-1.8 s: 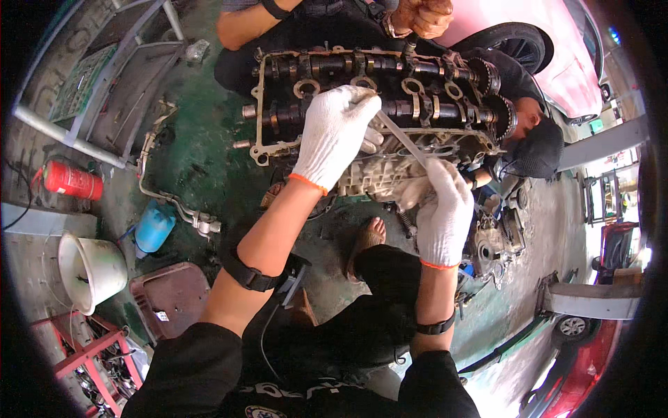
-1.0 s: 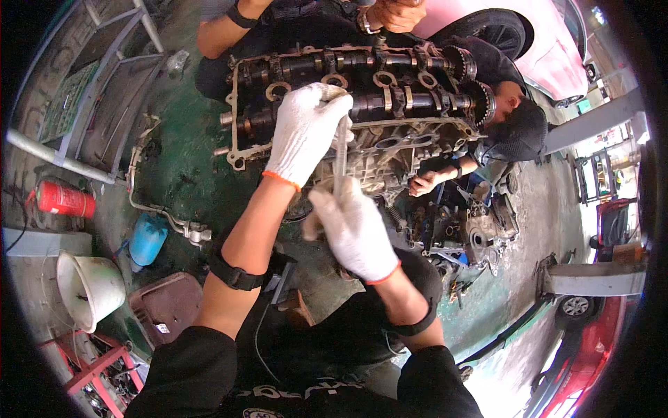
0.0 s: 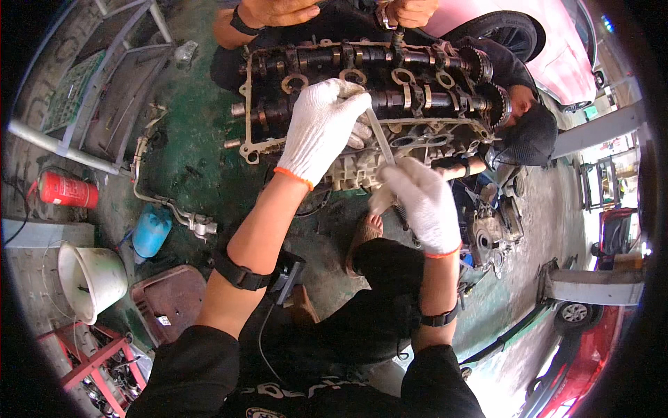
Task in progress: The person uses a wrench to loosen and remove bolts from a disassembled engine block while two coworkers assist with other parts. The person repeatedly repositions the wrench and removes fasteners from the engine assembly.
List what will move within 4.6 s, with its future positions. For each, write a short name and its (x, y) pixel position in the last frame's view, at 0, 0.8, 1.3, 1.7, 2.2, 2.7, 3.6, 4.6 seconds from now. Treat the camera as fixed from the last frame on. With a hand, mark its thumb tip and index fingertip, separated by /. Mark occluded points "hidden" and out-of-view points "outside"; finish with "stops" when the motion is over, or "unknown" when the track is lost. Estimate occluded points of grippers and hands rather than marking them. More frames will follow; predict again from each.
silver combination wrench: (380, 137) (360, 149) (394, 135) (352, 155) (371, 140) (402, 126) (395, 135) (365, 149)
right hand: (390, 170)/(383, 179) (344, 190)/(331, 183) (428, 156)/(414, 148) (327, 193)/(323, 192) (379, 176)/(357, 179) (430, 152)/(407, 153) (431, 158)/(412, 153) (359, 192)/(344, 204)

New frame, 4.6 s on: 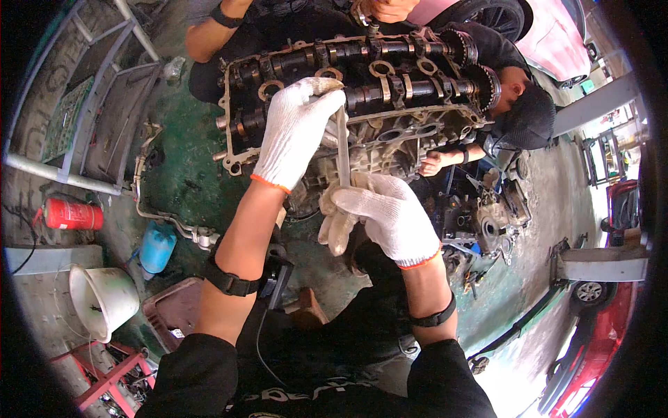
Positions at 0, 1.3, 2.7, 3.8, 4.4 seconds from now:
silver combination wrench: (343, 148) (344, 139) (393, 116) (383, 125) (349, 135)
left hand: (343, 94)/(342, 92) (339, 92)/(343, 94) (342, 96)/(344, 96) (337, 90)/(335, 90) (323, 89)/(319, 87)
right hand: (340, 194)/(328, 207) (346, 168)/(317, 173) (454, 128)/(433, 118) (411, 144)/(391, 156) (351, 173)/(354, 191)

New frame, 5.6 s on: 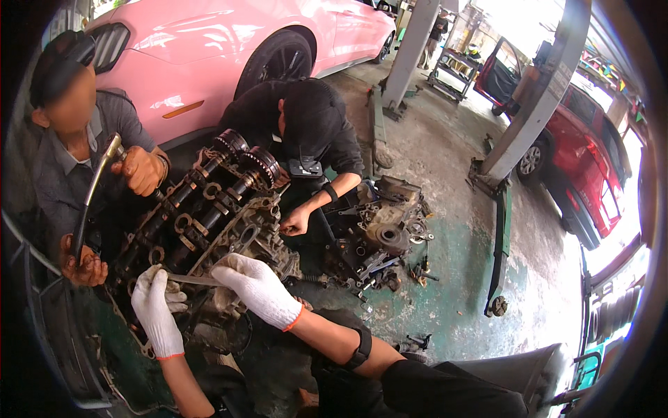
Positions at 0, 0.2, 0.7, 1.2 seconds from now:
silver combination wrench: (195, 280) (193, 287) (177, 303) (195, 276)
right hand: (216, 268)/(213, 278) (212, 296)/(217, 305) (188, 341)/(205, 339) (220, 260)/(218, 268)

